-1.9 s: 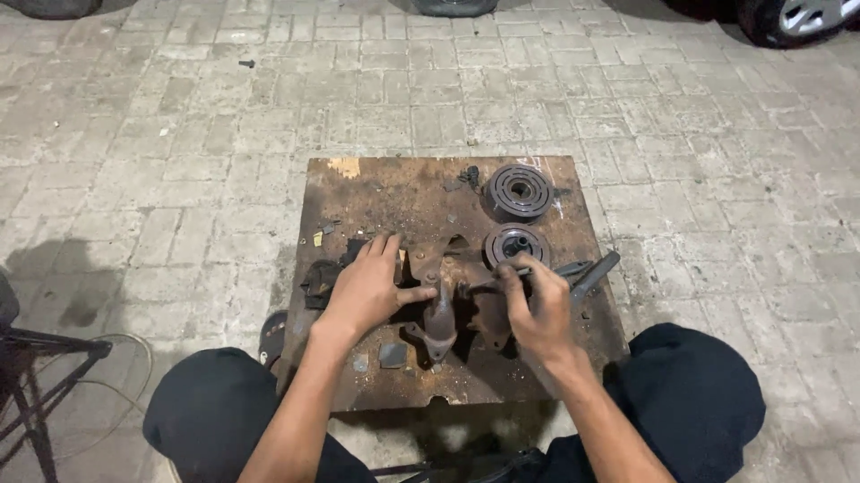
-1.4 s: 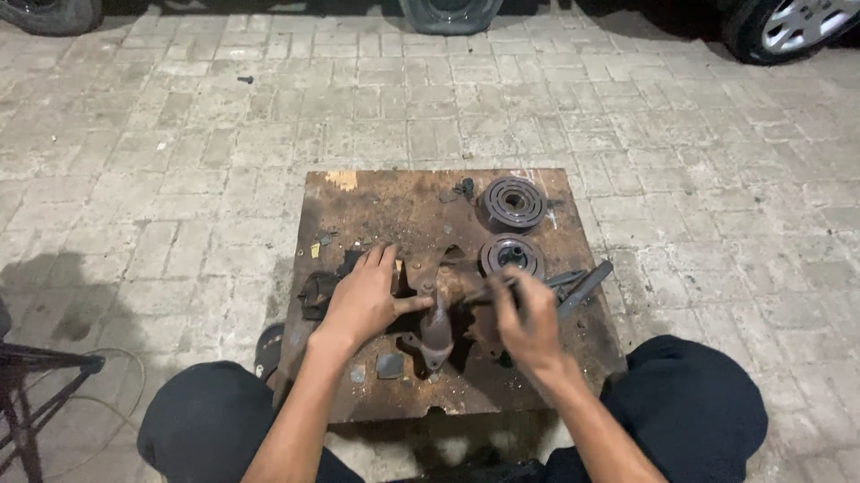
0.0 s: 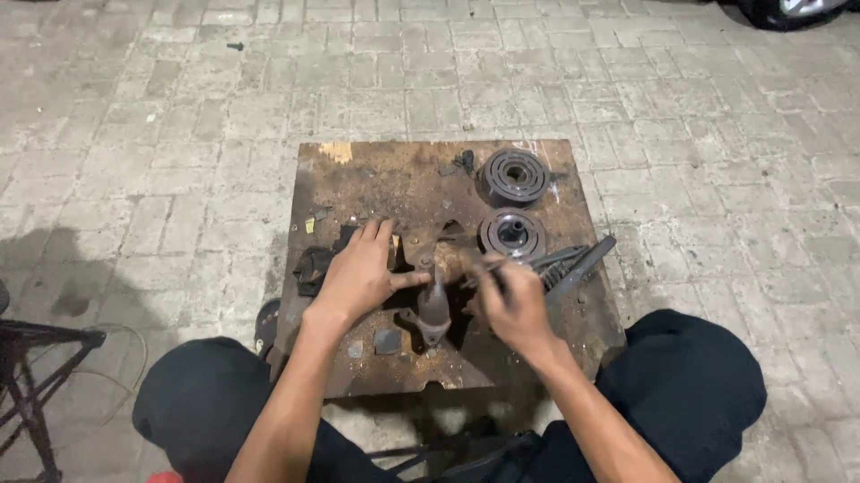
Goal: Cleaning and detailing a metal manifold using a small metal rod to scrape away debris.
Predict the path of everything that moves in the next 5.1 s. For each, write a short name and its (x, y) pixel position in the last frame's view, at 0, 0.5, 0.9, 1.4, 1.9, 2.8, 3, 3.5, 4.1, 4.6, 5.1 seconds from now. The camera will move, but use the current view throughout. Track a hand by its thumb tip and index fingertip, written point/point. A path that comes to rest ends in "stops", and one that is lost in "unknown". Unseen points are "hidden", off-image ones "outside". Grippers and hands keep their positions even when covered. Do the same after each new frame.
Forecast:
small metal rod: (480, 271) (494, 261) (493, 262) (485, 266) (514, 247) (512, 276) (498, 287) (490, 281) (492, 277) (504, 262) (494, 295)
right hand: (473, 268)/(474, 285) (488, 254)/(478, 266) (489, 255)/(480, 266) (480, 265)/(473, 276) (500, 244)/(493, 244) (495, 249)/(490, 275) (484, 258)/(497, 295) (474, 256)/(488, 282) (475, 257)/(479, 280) (489, 240)/(486, 261) (480, 272)/(488, 286)

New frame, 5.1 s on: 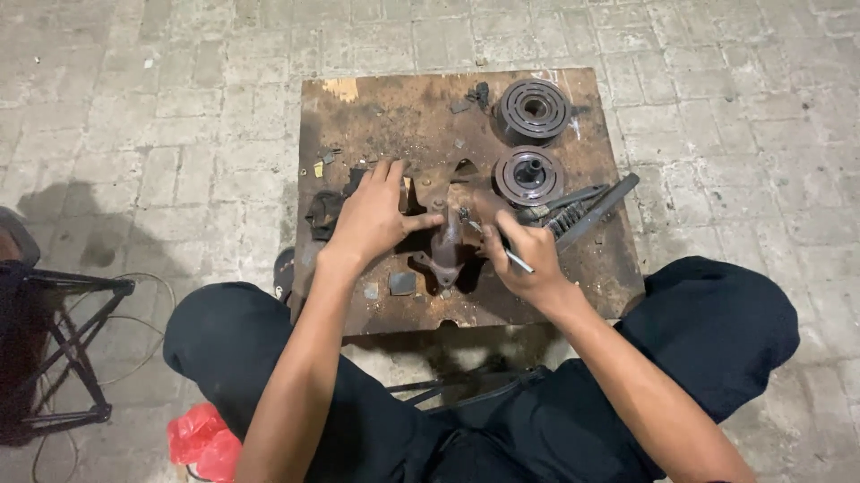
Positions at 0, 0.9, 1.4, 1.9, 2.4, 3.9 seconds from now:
small metal rod: (503, 248) (542, 237) (526, 218) (512, 214) (538, 206) (515, 215)
right hand: (488, 225)/(496, 239) (528, 226)/(525, 240) (512, 201)/(508, 219) (498, 202)/(489, 218) (522, 178)/(522, 166) (514, 184)/(513, 230)

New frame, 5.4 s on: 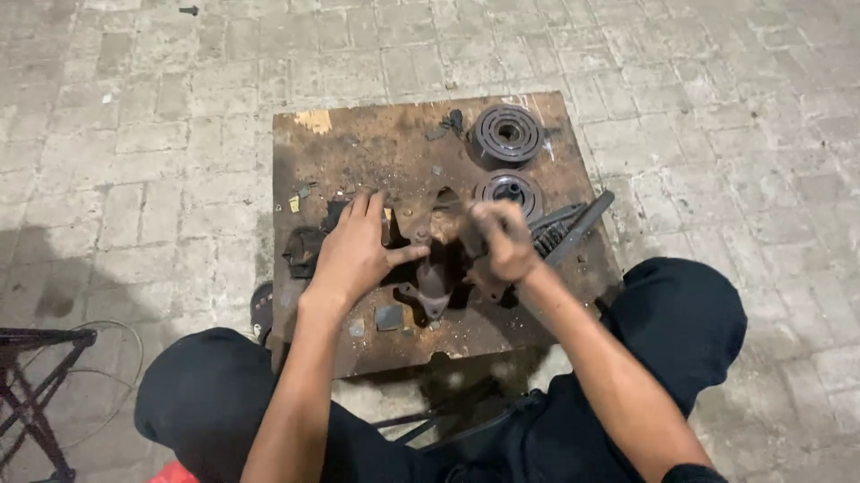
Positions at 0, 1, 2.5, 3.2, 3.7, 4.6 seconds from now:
small metal rod: (486, 231) (499, 237) (491, 217) (490, 229) (528, 230) (486, 245)
right hand: (477, 210)/(468, 220) (487, 211)/(482, 253) (497, 192)/(474, 215) (480, 210)/(472, 229) (529, 200)/(541, 186) (485, 210)/(463, 259)

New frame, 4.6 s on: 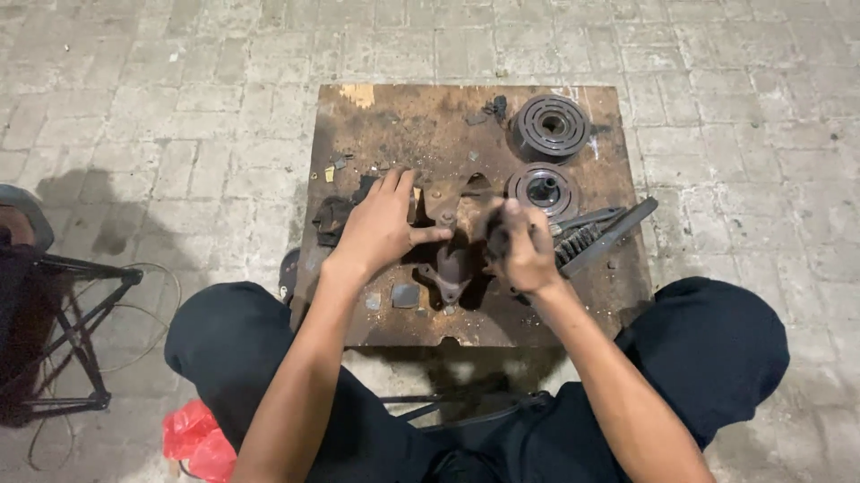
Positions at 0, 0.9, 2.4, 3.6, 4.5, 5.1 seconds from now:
small metal rod: (508, 233) (506, 219) (540, 225) (543, 226) (504, 238) (498, 255)
right hand: (512, 197)/(482, 245) (499, 179)/(466, 216) (537, 187)/(505, 205) (559, 175)/(508, 216) (510, 230)/(473, 232) (505, 253)/(467, 252)

